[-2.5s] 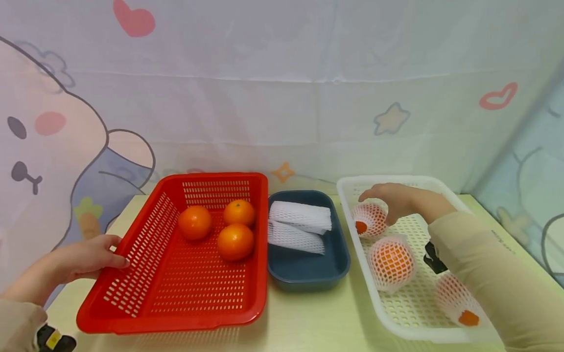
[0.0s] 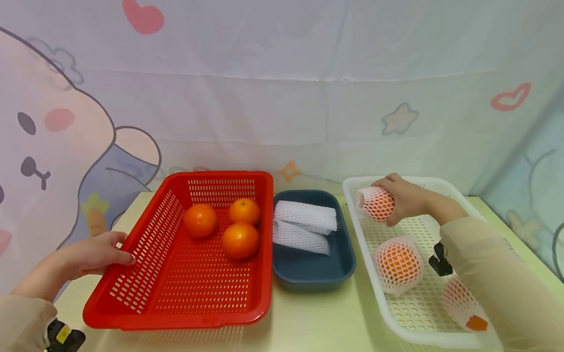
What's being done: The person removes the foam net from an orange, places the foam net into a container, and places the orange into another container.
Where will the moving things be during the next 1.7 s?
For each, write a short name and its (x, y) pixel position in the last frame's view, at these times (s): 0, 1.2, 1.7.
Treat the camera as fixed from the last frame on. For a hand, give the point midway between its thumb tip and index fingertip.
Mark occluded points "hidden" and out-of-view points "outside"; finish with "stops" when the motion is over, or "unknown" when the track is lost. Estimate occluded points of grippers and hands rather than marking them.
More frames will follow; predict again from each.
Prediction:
orange in white foam net: (377, 203) (380, 185) (376, 180)
right hand: (370, 204) (370, 188) (365, 183)

